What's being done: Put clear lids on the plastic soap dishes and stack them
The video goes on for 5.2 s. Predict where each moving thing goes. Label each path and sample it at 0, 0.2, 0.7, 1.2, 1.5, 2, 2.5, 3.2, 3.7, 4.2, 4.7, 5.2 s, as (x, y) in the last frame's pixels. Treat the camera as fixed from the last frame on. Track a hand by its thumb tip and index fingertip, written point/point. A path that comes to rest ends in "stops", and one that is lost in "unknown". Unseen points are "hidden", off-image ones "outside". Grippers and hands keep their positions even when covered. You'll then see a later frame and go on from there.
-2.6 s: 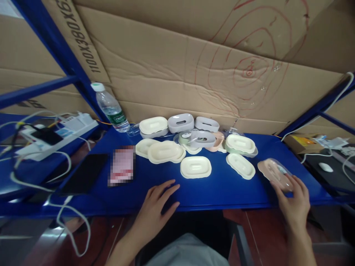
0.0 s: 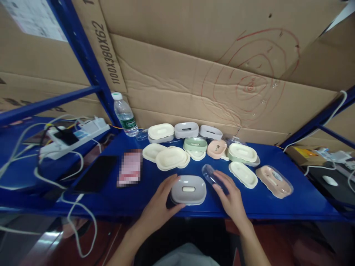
grey soap dish: (189, 190) (186, 192) (186, 191) (256, 192) (282, 207) (284, 190) stops
clear plastic lid: (212, 177) (192, 186) (187, 188) (256, 190) (283, 206) (285, 189) stops
cream oval tray: (243, 174) (243, 174) (243, 174) (243, 174) (243, 174) (243, 174) (220, 180) (220, 184) (221, 182) (221, 191) (213, 196) hidden
cream oval tray: (171, 158) (171, 158) (171, 158) (171, 158) (171, 158) (171, 158) (187, 175) (177, 152) (178, 156) stops
green soap dish: (195, 145) (195, 145) (195, 145) (195, 145) (195, 145) (195, 145) (195, 145) (195, 145) (201, 145) (217, 176) (211, 184) (250, 174)
left hand: (180, 201)/(179, 178) (181, 202)/(179, 177) (182, 203)/(179, 177) (178, 194)/(178, 177) (178, 193)/(179, 177) (168, 173)/(170, 162) (178, 188)/(181, 184) (175, 161)/(181, 153) (194, 149)/(197, 147) (209, 186)/(213, 188) (200, 201)/(212, 194) (189, 165)/(194, 155)
right hand: (215, 185)/(213, 174) (195, 196)/(189, 184) (191, 206)/(184, 191) (252, 205)/(263, 190) (279, 218)/(285, 203) (257, 187)/(259, 177) (225, 194)/(220, 188) (225, 197)/(219, 191) (225, 197)/(219, 191) (224, 196)/(230, 178) (221, 201)/(216, 190) (228, 193)/(225, 180)

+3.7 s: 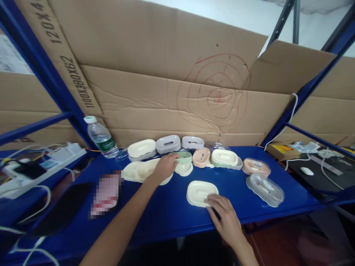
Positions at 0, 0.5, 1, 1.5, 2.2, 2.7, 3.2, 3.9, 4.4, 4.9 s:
cream oval tray: (202, 194) (203, 202) (194, 210) hidden hidden hidden hidden hidden hidden hidden
green soap dish: (183, 157) (198, 188) (194, 197) (231, 179) (231, 178) (215, 186) stops
cream oval tray: (184, 170) (184, 170) (184, 170) (184, 170) (189, 178) (184, 183) (185, 186) stops
grey soap dish: (168, 144) (168, 144) (168, 144) (168, 144) (168, 144) (168, 144) (177, 159) stops
cream oval tray: (225, 157) (225, 157) (225, 157) (225, 157) (225, 157) (225, 157) (225, 157) (225, 157) (225, 157) (237, 171)
pink soap dish without lid: (201, 157) (201, 157) (201, 157) (201, 157) (201, 157) (201, 157) (201, 157) (201, 157) (201, 157) (201, 167)
left hand: (176, 162)/(180, 160) (191, 200)/(196, 201) (185, 218)/(196, 207) (171, 181)/(175, 169) (188, 185)/(192, 188) (174, 195)/(186, 187) (175, 162)/(178, 156) (202, 152)/(206, 150) (202, 148)/(204, 146) (208, 155)/(212, 152)
right hand: (210, 208)/(204, 202) (209, 208)/(212, 186) (206, 214)/(201, 202) (213, 203)/(208, 190) (229, 194)/(234, 182) (220, 205)/(217, 191) (220, 206)/(217, 192) (219, 206)/(216, 191) (220, 205)/(216, 190) (222, 197)/(233, 180)

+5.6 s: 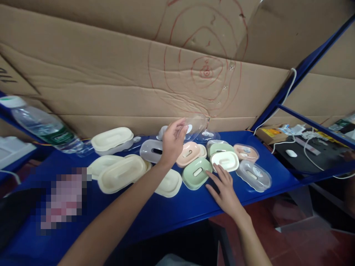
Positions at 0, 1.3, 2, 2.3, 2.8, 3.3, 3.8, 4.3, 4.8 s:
green soap dish: (197, 173) (198, 184) (279, 168) (273, 173) stops
clear plastic lid: (191, 129) (197, 182) (280, 165) (273, 171) stops
cream oval tray: (168, 183) (168, 183) (161, 184) (163, 195) (157, 192) (153, 192) (151, 194) (140, 198) (141, 196)
cream oval tray: (225, 160) (225, 160) (225, 160) (225, 160) (225, 160) (225, 160) (225, 160) (163, 222) hidden
green soap dish: (220, 149) (220, 149) (220, 149) (220, 149) (220, 149) (220, 153) (202, 185) (182, 194) (183, 193)
left hand: (187, 127)/(185, 120) (187, 196)/(199, 184) (163, 210)/(167, 192) (164, 210)/(174, 195) (150, 208)/(154, 195) (178, 217)/(186, 201) (174, 214)/(180, 203) (138, 213)/(142, 205) (136, 212)/(143, 205)
right hand: (209, 186)/(206, 173) (208, 194)/(210, 178) (274, 179)/(296, 171) (273, 183)/(285, 171) (248, 178)/(254, 168) (214, 170)/(209, 161) (207, 200)/(196, 192) (187, 214)/(174, 203) (164, 163)/(158, 153)

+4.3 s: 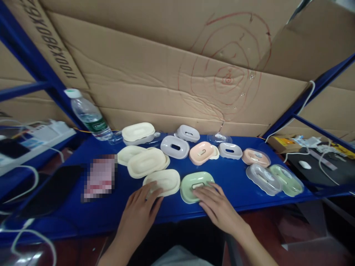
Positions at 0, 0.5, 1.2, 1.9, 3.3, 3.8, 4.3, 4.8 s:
green soap dish: (197, 186) (198, 186) (198, 186) (198, 186) (202, 189) (204, 185) stops
clear plastic lid: (115, 138) (115, 138) (115, 138) hidden (201, 185) (204, 182) stops
left hand: (160, 196)/(163, 190) (158, 195)/(164, 191) (160, 138)/(165, 133) (123, 142)/(119, 134) (198, 203)/(200, 188) (196, 201)/(203, 188) (196, 193)/(205, 184) (193, 192)/(201, 181)
right hand: (203, 203)/(193, 191) (181, 157)/(176, 147) (199, 152)/(195, 150) (199, 153)/(194, 151) (211, 198)/(214, 178) (215, 199)/(214, 180) (213, 197)/(214, 176) (213, 197)/(212, 177)

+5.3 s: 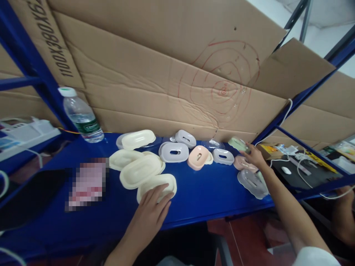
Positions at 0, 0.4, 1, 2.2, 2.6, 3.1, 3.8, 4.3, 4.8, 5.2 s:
cream oval tray: (141, 170) (141, 170) (141, 170) (143, 182) (144, 178) (147, 180) stops
cream oval tray: (157, 189) (157, 189) (160, 190) (178, 211) (178, 211) (178, 211) hidden hidden hidden hidden
grey soap dish: (223, 157) (223, 157) (221, 173) (176, 197) (177, 198) (178, 196) (177, 195) (178, 197) stops
clear plastic lid: (214, 143) (214, 143) (214, 143) (214, 143) (214, 143) (211, 146) (178, 190) (179, 193) stops
left hand: (167, 202)/(175, 193) (165, 201)/(173, 193) (164, 200)/(170, 194) (166, 212)/(170, 192) (162, 192)/(166, 173) (167, 208)/(177, 188) (172, 207)/(169, 178) (171, 211)/(172, 186) (171, 213)/(170, 187) (171, 216)/(174, 186)
right hand: (240, 150)/(245, 144) (238, 149)/(238, 144) (219, 179)/(213, 171) (185, 197)/(177, 184) (195, 150)/(191, 145) (209, 149)/(207, 142) (188, 210)/(183, 196) (191, 211)/(181, 201) (192, 209)/(175, 204) (187, 215)/(175, 200)

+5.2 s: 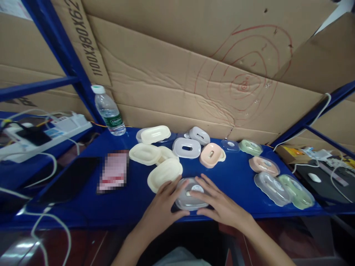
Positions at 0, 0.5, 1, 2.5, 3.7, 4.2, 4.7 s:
pink soap dish with clear lid: (264, 166) (264, 166) (264, 166) (255, 163) (251, 156) stops
green soap dish: (296, 191) (296, 191) (296, 191) (296, 191) hidden (261, 193) (266, 193)
clear plastic lid: (297, 190) (297, 190) (297, 190) (297, 190) hidden (262, 191) (267, 191)
grey soap dish: (191, 195) (192, 196) (193, 195) (192, 194) (191, 194) (193, 194) (216, 189)
clear plastic lid: (192, 192) (194, 193) (194, 192) (194, 191) (193, 191) (195, 191) (217, 186)
left hand: (184, 210)/(188, 181) (184, 210)/(188, 181) (185, 209)/(190, 182) (181, 204)/(188, 182) (182, 203)/(188, 182) (183, 204)/(189, 183) (206, 201)/(208, 174)
right hand: (201, 212)/(190, 195) (198, 214)/(190, 195) (200, 211)/(190, 195) (249, 159)/(257, 154) unknown

